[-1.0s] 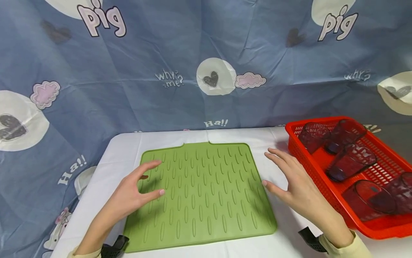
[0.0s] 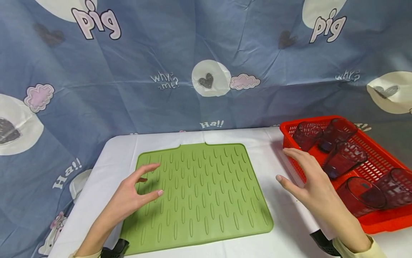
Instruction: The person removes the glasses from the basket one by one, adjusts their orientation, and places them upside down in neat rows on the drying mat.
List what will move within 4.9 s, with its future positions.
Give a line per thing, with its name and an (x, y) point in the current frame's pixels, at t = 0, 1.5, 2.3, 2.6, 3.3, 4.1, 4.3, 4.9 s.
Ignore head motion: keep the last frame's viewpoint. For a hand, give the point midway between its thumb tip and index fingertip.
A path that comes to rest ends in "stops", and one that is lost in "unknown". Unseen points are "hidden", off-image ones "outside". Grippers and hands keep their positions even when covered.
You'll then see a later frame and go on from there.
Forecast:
right hand: (276, 165) (314, 161) (332, 163) (343, 165) (351, 172) (345, 188) stops

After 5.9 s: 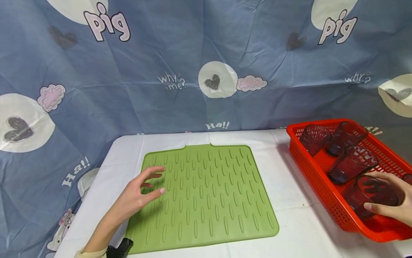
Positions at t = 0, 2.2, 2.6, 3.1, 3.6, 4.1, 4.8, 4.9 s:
tall smoky blue drinking glass: (369, 196) hidden hidden hidden (362, 159) (350, 158) (326, 153) (323, 153)

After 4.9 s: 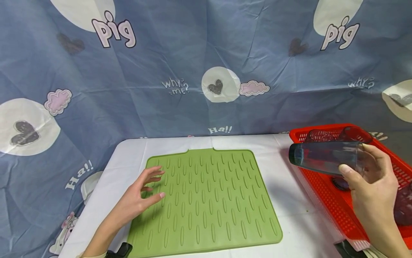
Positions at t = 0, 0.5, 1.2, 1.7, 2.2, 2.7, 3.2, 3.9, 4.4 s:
tall smoky blue drinking glass: (326, 158) (319, 157) (313, 158) (302, 155) (297, 157) (292, 158) (284, 161) (276, 165) (272, 167)
left hand: (159, 179) (158, 179) (162, 178) (164, 178) (165, 177) (166, 177) (169, 179) (177, 185) (184, 189)
right hand: (346, 156) (337, 156) (331, 155) (321, 152) (316, 153) (310, 155) (301, 158) (294, 161) (289, 162)

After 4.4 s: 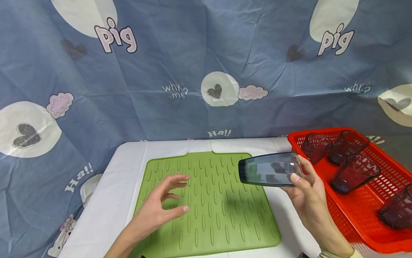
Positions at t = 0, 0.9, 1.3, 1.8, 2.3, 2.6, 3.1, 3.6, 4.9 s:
tall smoky blue drinking glass: (270, 169) (254, 179) (249, 182) (242, 187) (236, 194) (230, 200) (224, 206) (223, 206) (220, 201)
left hand: (183, 191) (193, 200) (193, 199) (196, 202) (198, 204) (201, 207) (205, 212) (205, 211) (199, 207)
right hand: (287, 165) (270, 175) (265, 178) (258, 183) (251, 190) (246, 195) (240, 200) (239, 199) (242, 194)

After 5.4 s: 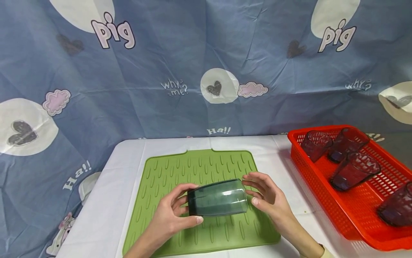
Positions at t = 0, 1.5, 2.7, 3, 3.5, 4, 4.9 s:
tall smoky blue drinking glass: (218, 199) (201, 183) (185, 173) (178, 172) (171, 171) (164, 170) (155, 170)
left hand: (196, 202) (180, 187) (167, 177) (161, 174) (156, 170) (151, 168) (141, 166)
right hand: (246, 187) (264, 173) (266, 172) (266, 170) (266, 171) stops

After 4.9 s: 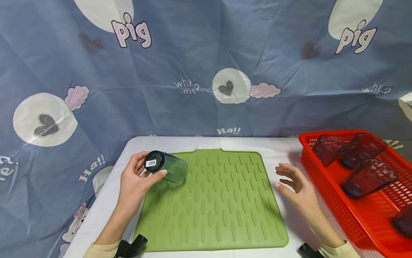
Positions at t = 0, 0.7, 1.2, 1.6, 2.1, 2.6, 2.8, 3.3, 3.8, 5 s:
tall smoky blue drinking glass: (166, 166) (161, 160) (163, 159) (165, 158) stops
left hand: (153, 162) (149, 153) (154, 150) (156, 148) (158, 149) (159, 149) (159, 149) (157, 150) (152, 156) (183, 179)

